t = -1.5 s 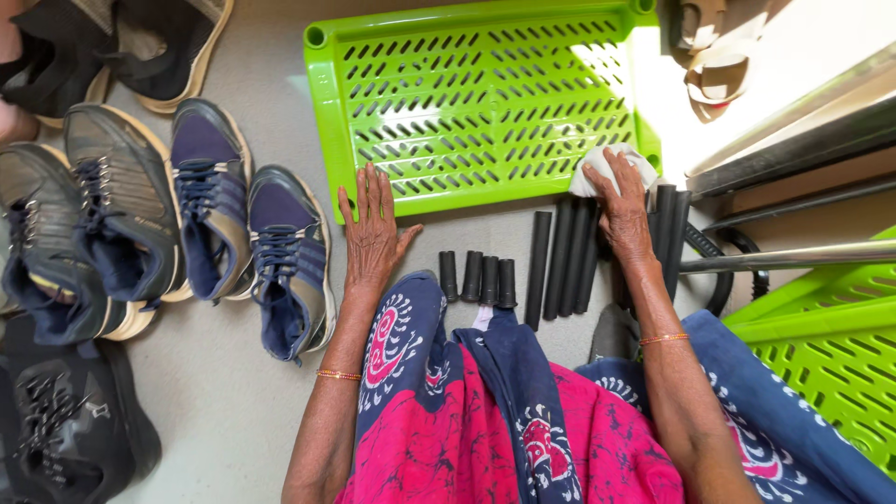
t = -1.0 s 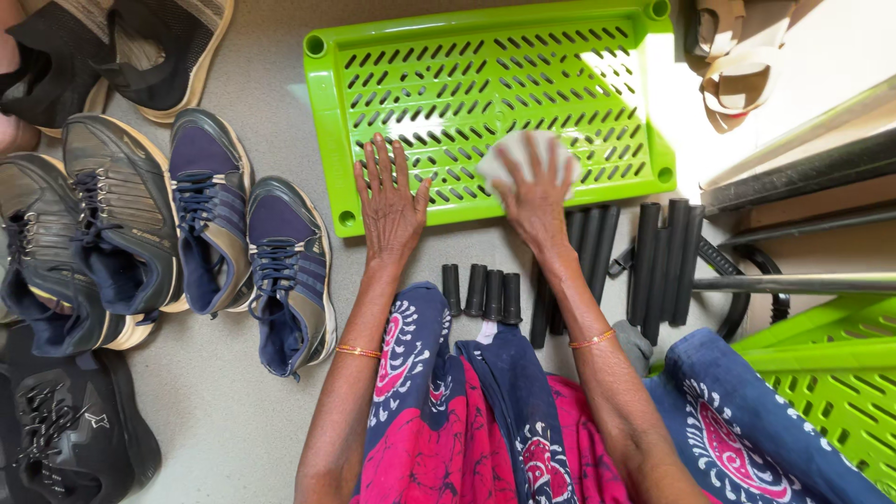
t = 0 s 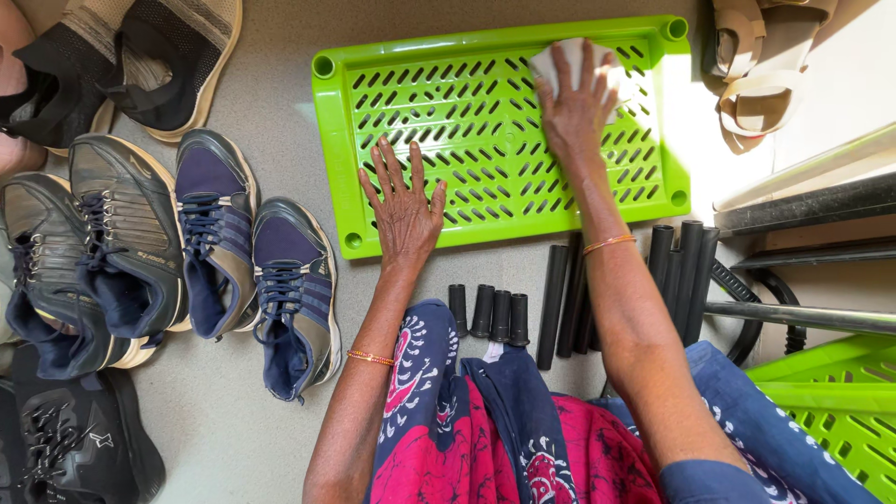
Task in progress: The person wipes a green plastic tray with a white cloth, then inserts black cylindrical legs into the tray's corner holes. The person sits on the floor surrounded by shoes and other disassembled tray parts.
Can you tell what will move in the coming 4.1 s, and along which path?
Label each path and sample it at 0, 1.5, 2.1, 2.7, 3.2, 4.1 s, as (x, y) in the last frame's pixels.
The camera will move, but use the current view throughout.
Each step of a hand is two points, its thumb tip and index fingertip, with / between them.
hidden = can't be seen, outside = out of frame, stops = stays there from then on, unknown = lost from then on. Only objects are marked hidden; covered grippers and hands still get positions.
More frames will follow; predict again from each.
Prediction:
white cloth: (577, 76) (532, 189) (531, 141) (433, 123) (409, 117) (558, 190)
left hand: (442, 183)/(411, 142) (442, 179)/(410, 143) (397, 189)/(359, 158) (402, 191)/(360, 159) (411, 202)/(353, 164) (443, 191)/(408, 150)
right hand: (538, 80)/(556, 47) (486, 188)/(516, 153) (499, 138)/(519, 104) (400, 132)/(406, 94) (373, 144)/(369, 101) (528, 194)/(543, 162)

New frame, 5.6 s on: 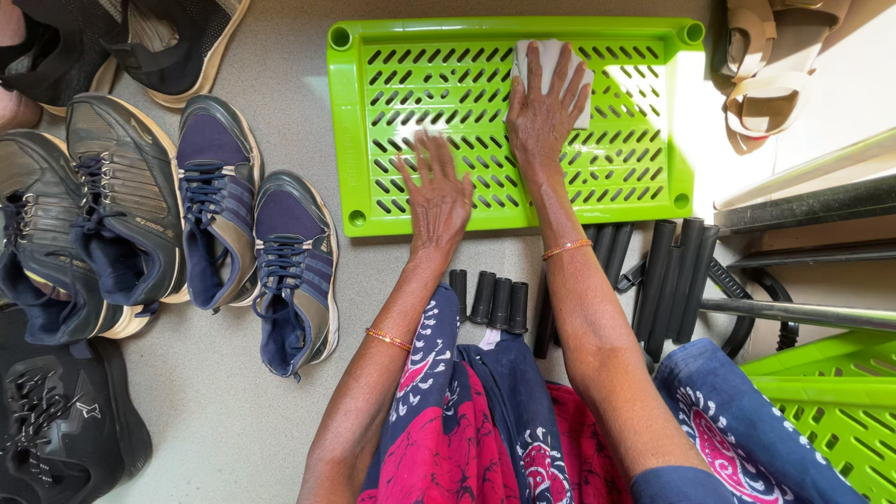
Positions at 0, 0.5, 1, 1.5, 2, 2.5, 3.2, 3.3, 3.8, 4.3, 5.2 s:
white cloth: (552, 81) (629, 91) (601, 153) (620, 116) (668, 105) (649, 166) (574, 180) (547, 181) (482, 177) (512, 137) (429, 92)
left hand: (471, 171)/(443, 127) (505, 238)/(500, 164) (504, 237)/(500, 163) (504, 235)/(499, 161) (506, 234)/(500, 161) (504, 234)/(499, 160) (471, 228)/(449, 164) (470, 226)/(448, 163) (462, 221)/(437, 159) (450, 207)/(410, 154) (453, 216)/(408, 157)
right hand: (518, 82)/(535, 46) (596, 81)/(614, 53) (579, 156)/(595, 126) (605, 143)/(600, 98) (642, 117)/(651, 98) (616, 169)/(640, 138) (540, 175)/(564, 149) (514, 181)/(535, 154) (470, 172)/(482, 134) (481, 146)/(492, 113) (392, 85)/(398, 46)

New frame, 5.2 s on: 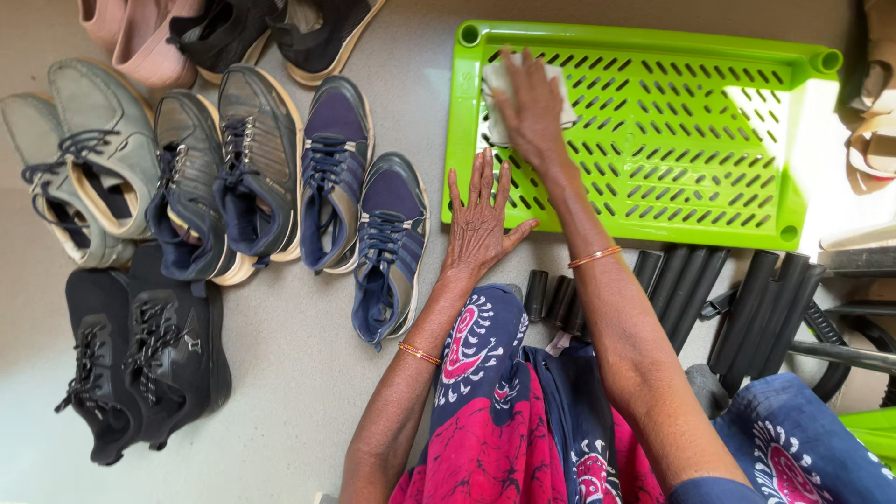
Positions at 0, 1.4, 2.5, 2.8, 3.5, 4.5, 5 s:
white cloth: (528, 101) (559, 206) (559, 115) (614, 94) (545, 63) (735, 81) (747, 133)
left hand: (535, 223)/(499, 162) (516, 244)/(485, 168) (528, 183)/(510, 134) (534, 181)/(515, 134) (544, 187)/(525, 140) (546, 182)/(519, 135) (538, 182)/(514, 138)
right hand: (493, 91)/(504, 55) (531, 215)/(538, 184) (518, 124)/(521, 90) (577, 100)/(586, 63) (510, 82)/(506, 43) (710, 73)/(738, 35) (740, 135)/(750, 114)

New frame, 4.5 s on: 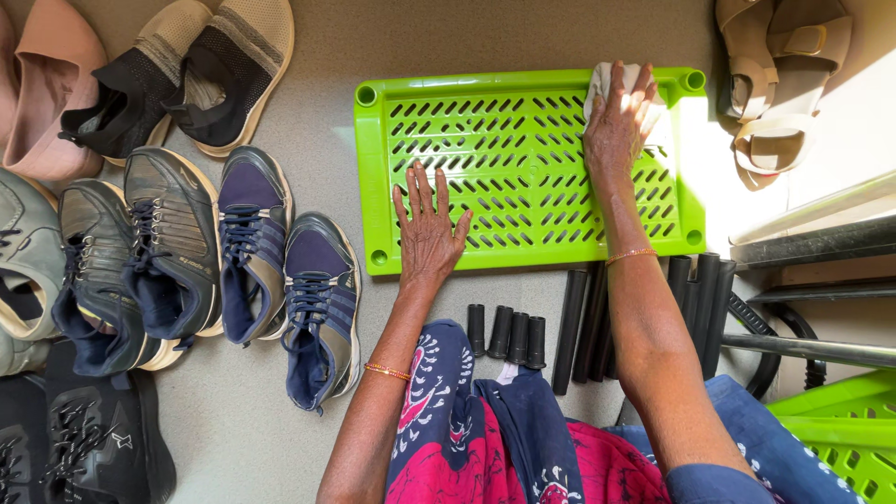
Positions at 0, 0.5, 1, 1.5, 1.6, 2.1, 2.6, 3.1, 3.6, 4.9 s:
white cloth: (623, 101) (641, 144) (681, 109) (685, 171) (680, 183) (634, 212) (584, 219) (485, 223) (362, 97) (422, 231)
left hand: (469, 211)/(436, 170) (463, 211)/(433, 173) (471, 206)/(440, 168) (471, 208)/(442, 169) (472, 207)/(442, 170) (474, 210)/(444, 171) (453, 212)/(427, 178) (385, 219)/(341, 197) (406, 265)/(342, 240) (391, 269)/(371, 215)
right hand: (600, 95)/(616, 61) (636, 147)/(641, 128) (664, 119)/(689, 82) (660, 174)/(689, 141) (659, 183)/(684, 152) (606, 207)/(631, 178) (568, 218)/(596, 189) (464, 240)/(480, 198) (364, 117)/(363, 72) (410, 263)/(402, 244)

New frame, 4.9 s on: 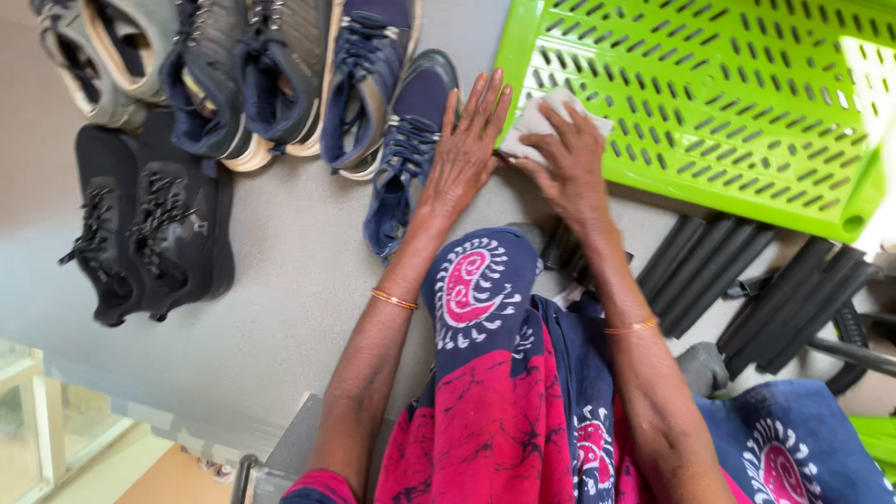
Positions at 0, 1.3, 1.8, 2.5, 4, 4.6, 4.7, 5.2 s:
white cloth: (556, 126) (622, 100) (622, 42) (623, 1) (588, 103) (678, 130) (693, 133) (664, 98)
left hand: (494, 162)/(504, 89) (559, 114)/(559, 71) (565, 119)/(557, 62) (586, 105)/(568, 45) (555, 104)/(533, 52) (603, 116)/(594, 62) (606, 115)/(598, 62) (609, 118)/(603, 63)
right hand: (525, 160)/(528, 134) (589, 111)/(603, 70) (562, 47)/(564, 10) (572, 12)/outside (533, 127)/(537, 87) (624, 128)/(657, 91) (640, 131)/(674, 94) (617, 97)/(656, 58)

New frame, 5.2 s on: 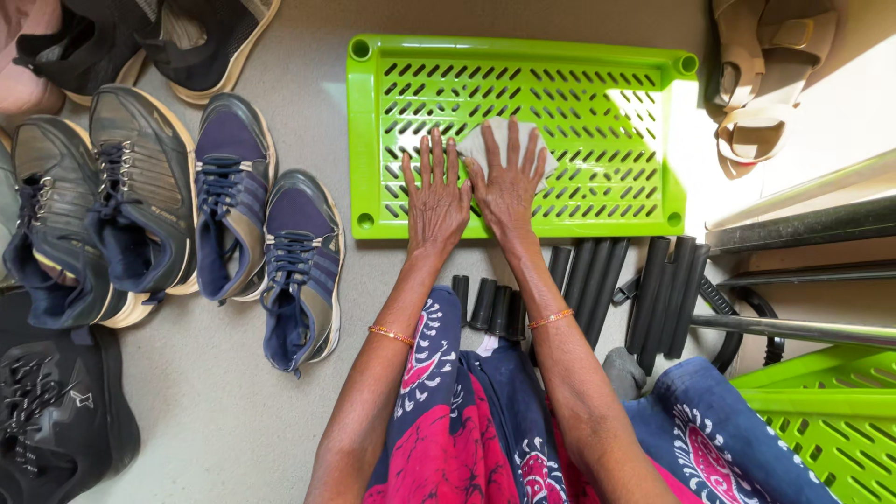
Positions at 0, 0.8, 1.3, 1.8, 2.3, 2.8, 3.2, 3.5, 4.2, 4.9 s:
white cloth: (507, 151) (515, 149) (518, 111) (523, 152) (549, 150) (549, 112) (601, 84) (627, 105) (624, 171) (591, 181)
left hand: (469, 178)/(447, 137) (473, 179)/(447, 134) (475, 178)/(450, 134) (476, 180)/(450, 135) (478, 178)/(455, 135) (515, 192)/(494, 138) (526, 244)/(523, 164) (526, 244)/(526, 163) (522, 246)/(524, 168) (484, 202)/(470, 153)
right hand: (470, 159)/(488, 123) (479, 156)/(502, 117) (480, 126)/(496, 86) (490, 166)/(507, 127) (513, 161)/(538, 124) (512, 126)/(525, 90) (563, 93)/(576, 61) (598, 112)/(613, 81) (584, 173)/(610, 143) (566, 180)/(584, 152)

